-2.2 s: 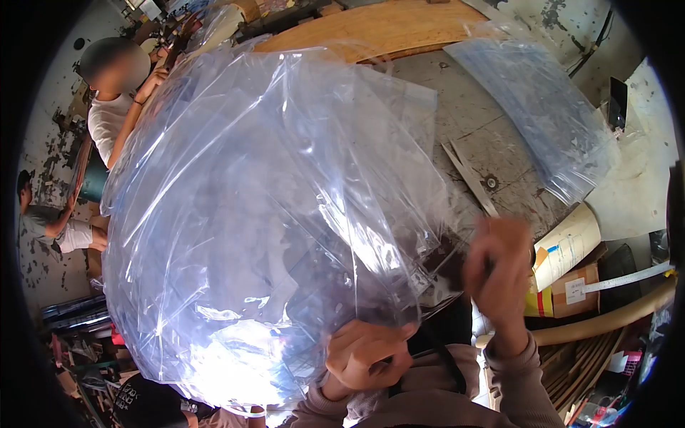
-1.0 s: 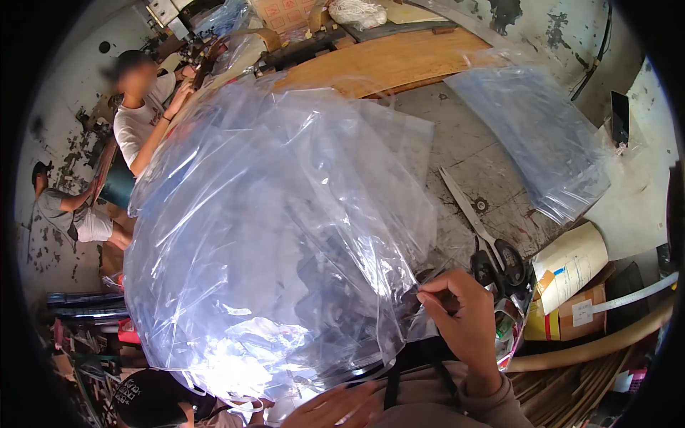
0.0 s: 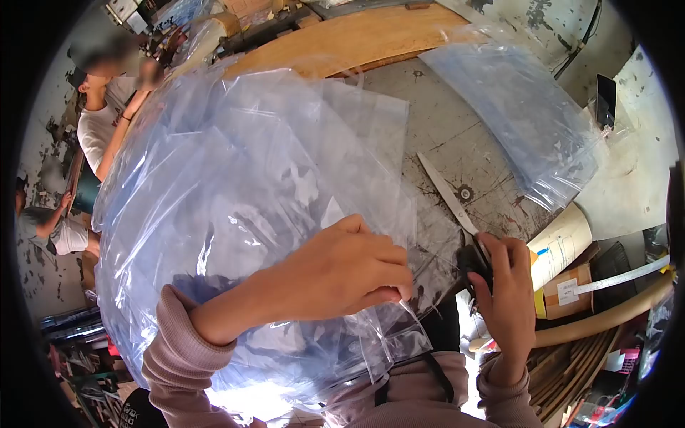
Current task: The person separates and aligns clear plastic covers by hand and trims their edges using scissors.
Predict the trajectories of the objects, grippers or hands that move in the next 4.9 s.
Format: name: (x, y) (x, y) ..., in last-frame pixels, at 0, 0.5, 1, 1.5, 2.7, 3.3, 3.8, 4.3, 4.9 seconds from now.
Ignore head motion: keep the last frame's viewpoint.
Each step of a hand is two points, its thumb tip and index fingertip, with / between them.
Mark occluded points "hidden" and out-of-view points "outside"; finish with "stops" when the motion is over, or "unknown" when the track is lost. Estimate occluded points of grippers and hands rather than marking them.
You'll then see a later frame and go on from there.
black-handled scissors: (471, 230) (484, 321) (436, 334) (436, 333) (432, 327) (427, 318) stops
clear plastic cover: (294, 225) (286, 238) (289, 239) (290, 238) (289, 234) (285, 231) stops
left hand: (397, 303)/(399, 298) (391, 302)/(407, 292) (394, 291)/(402, 267) (391, 285)/(418, 231) (399, 291)/(422, 195) (396, 287)/(423, 184) (400, 292)/(421, 189) (408, 300)/(421, 187) (409, 306)/(421, 198)
right hand: (474, 276)/(488, 235) (462, 374)/(461, 323) (428, 393)/(435, 358) (425, 390)/(433, 356) (431, 390)/(427, 348) (415, 383)/(421, 335) (417, 380)/(420, 338) (427, 378)/(419, 345) (425, 383)/(419, 343)

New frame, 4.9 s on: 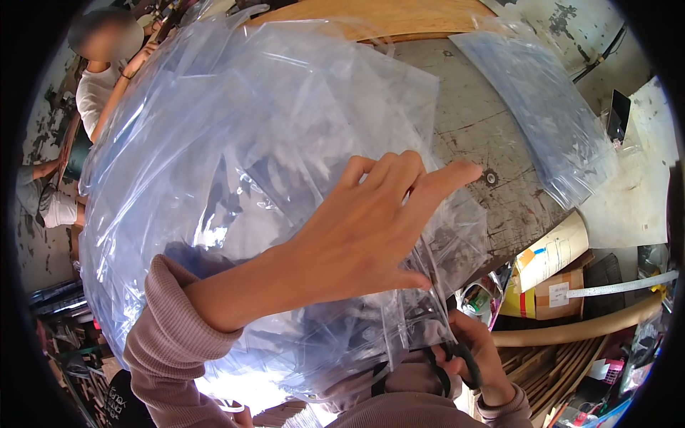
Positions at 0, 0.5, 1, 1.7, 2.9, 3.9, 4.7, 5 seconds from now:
black-handled scissors: (441, 305) (433, 306) (430, 307) (434, 302) (474, 289) (453, 309) (453, 326) (445, 319)
clear plastic cover: (300, 198) (308, 189) (304, 188) (306, 191) (303, 180) (299, 189) (302, 182) (302, 182)
left hand: (435, 291)/(462, 172) (416, 270)/(462, 164) (415, 269)/(456, 170) (418, 273)/(456, 164) (404, 270)/(402, 259) (406, 263)/(405, 258) (400, 254)/(412, 251) (401, 249)/(416, 244)
right hand: (443, 375)/(431, 331) (423, 378)/(424, 325) (421, 380)/(426, 332) (421, 370)/(426, 327) (458, 351)/(464, 309) (448, 372)/(450, 334) (455, 373)/(461, 338) (440, 367)/(449, 334)

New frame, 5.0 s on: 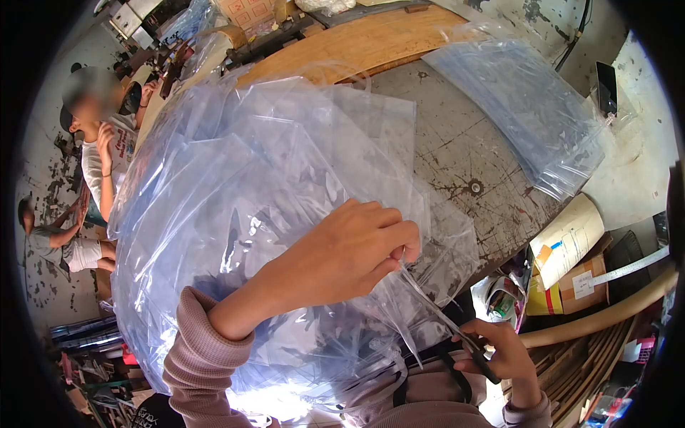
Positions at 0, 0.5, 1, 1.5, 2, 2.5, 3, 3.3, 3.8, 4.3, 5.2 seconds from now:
black-handled scissors: (452, 325) (444, 311) (443, 312) (444, 312) (443, 310) (435, 303) (435, 304) (436, 308) (434, 313) (439, 309) (452, 322)
clear plastic cover: (300, 219) (289, 218) (290, 220) (290, 220) (288, 215) (285, 214) (284, 209) stops
left hand: (392, 266)/(402, 260) (382, 256)/(400, 241) (383, 254)/(405, 234) (384, 254)/(404, 235) (379, 241)/(402, 225) (376, 242)/(408, 189) (370, 237)/(401, 185) (374, 238)/(390, 215) (376, 231)/(388, 203) (369, 228)/(393, 193) (383, 250)/(383, 253)
right hand: (451, 371)/(457, 339) (446, 367)/(448, 338) (441, 368)/(448, 337) (444, 370)/(448, 336) (439, 366)/(445, 331) (425, 359)/(434, 324) (426, 358)/(438, 323) (428, 365)/(434, 325) (416, 367)/(429, 323) (423, 362)/(437, 324) (450, 383)/(452, 343)

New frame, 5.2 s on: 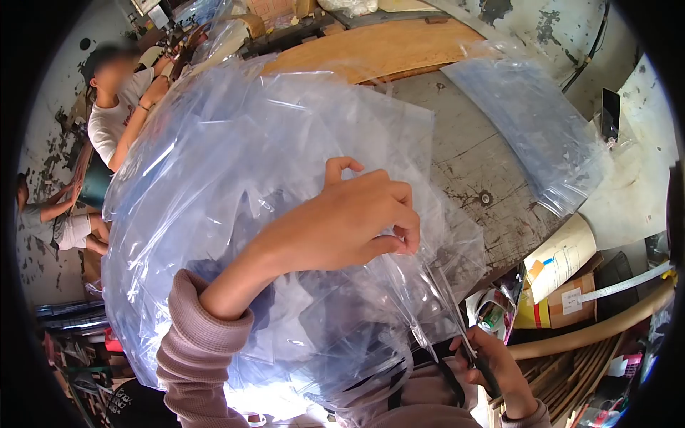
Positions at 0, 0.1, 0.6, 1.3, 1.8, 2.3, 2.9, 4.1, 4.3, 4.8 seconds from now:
black-handled scissors: (457, 325) (457, 324) (456, 314) (491, 257) (476, 217) (478, 214) (477, 214) (485, 311) (463, 308) (463, 318)
left hand: (402, 250)/(402, 254) (400, 247)/(404, 255) (401, 247)/(407, 260) (402, 248)/(407, 256) (402, 251)/(416, 258) (401, 253)/(412, 263) (409, 262)/(416, 264) (413, 268)/(418, 264) (414, 266)/(417, 266) (412, 262)/(414, 255)
right hand: (455, 383)/(455, 346) (452, 384)/(454, 347) (450, 376)/(455, 340) (471, 300)/(500, 271) (467, 263)/(491, 223) (466, 254)/(492, 218) (467, 255)/(491, 217) (459, 340)/(481, 300) (456, 362)/(464, 325) (463, 374)/(468, 335)

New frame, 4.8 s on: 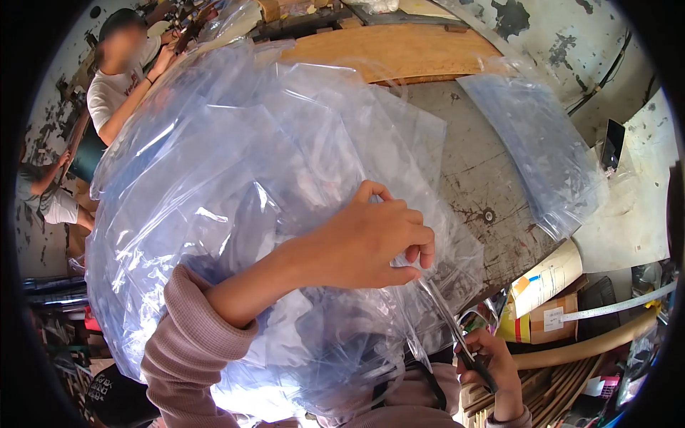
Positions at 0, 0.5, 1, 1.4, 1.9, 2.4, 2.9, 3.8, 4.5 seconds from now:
black-handled scissors: (454, 330) (453, 331) (453, 331) (455, 331) (469, 328) (489, 313) (574, 244) (441, 325) (438, 321)
left hand: (415, 274)/(418, 267) (413, 273)/(408, 271) (412, 271)/(406, 269) (411, 270)/(405, 269) (415, 270)/(409, 269) (417, 271)/(409, 269) (412, 278)/(406, 278) (410, 279)/(434, 242) (413, 276)/(445, 210)
right hand: (451, 384)/(457, 347) (450, 380)/(457, 349) (445, 381)/(455, 351) (447, 380)/(459, 352) (456, 357)/(474, 334) (512, 319)/(515, 304) (571, 259)/(586, 240) (438, 370)/(432, 349) (427, 368)/(429, 342)

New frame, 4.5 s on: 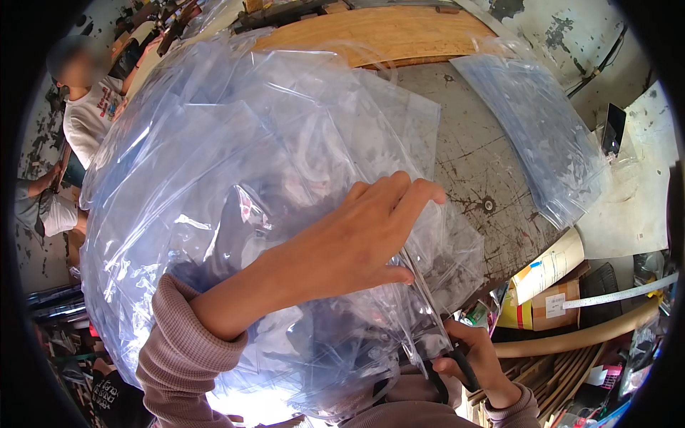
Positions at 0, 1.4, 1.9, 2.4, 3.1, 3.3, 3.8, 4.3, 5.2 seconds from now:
black-handled scissors: (437, 319) (436, 315) (436, 316) (439, 316) (441, 317) (459, 316) (449, 327) (441, 319) (437, 312)
left hand: (407, 275)/(440, 204) (411, 276)/(436, 188) (420, 284)/(436, 198) (423, 283)/(437, 194) (404, 276)/(434, 213) (408, 282)/(411, 263) (411, 281)/(406, 270) (407, 278)/(427, 235) (407, 272)/(437, 187)
right hand: (425, 368)/(428, 340) (414, 366)/(429, 342) (420, 366)/(422, 346) (424, 363)/(429, 346) (443, 369)/(432, 345) (457, 369)/(448, 343) (441, 377)/(441, 352) (432, 373)/(433, 349) (413, 364)/(429, 334)

